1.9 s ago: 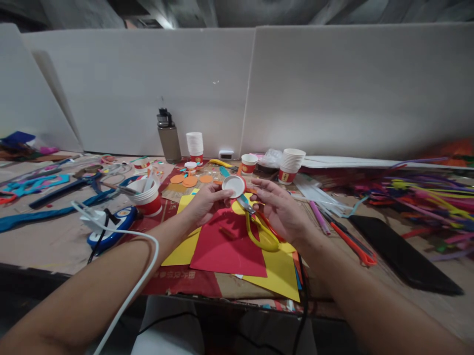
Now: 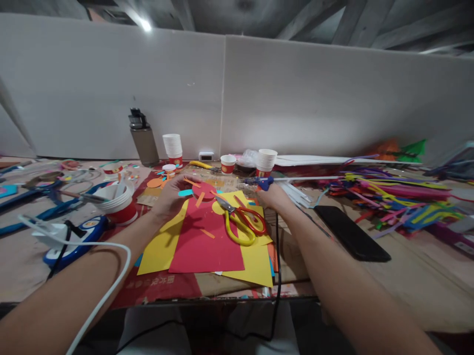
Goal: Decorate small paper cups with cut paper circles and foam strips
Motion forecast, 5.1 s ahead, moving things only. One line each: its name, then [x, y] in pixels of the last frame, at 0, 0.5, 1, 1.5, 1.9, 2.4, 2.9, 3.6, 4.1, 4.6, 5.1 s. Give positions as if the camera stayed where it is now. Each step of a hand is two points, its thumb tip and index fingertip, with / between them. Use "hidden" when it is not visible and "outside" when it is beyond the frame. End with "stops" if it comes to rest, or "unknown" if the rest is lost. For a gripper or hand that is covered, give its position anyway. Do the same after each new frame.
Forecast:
small red paper cup with orange and blue decorations: [203, 193] [199, 193] [201, 194] [201, 195] [201, 195] [202, 196] [201, 193] [197, 180] [198, 184] [200, 190] [201, 189]
blue hot glue gun: [251, 176] [250, 169] [241, 174] [240, 175] [240, 176] [243, 176] [257, 184] [251, 191] stops
left hand: [203, 193]/[198, 182] [197, 190]/[194, 180] [199, 192]/[195, 182] [200, 194]/[197, 183] [203, 194]/[199, 185] [202, 195]/[199, 185] [200, 192]/[196, 181] [195, 183]/[191, 173] [197, 185]/[193, 175] [199, 190]/[197, 180] [199, 190]/[198, 180]

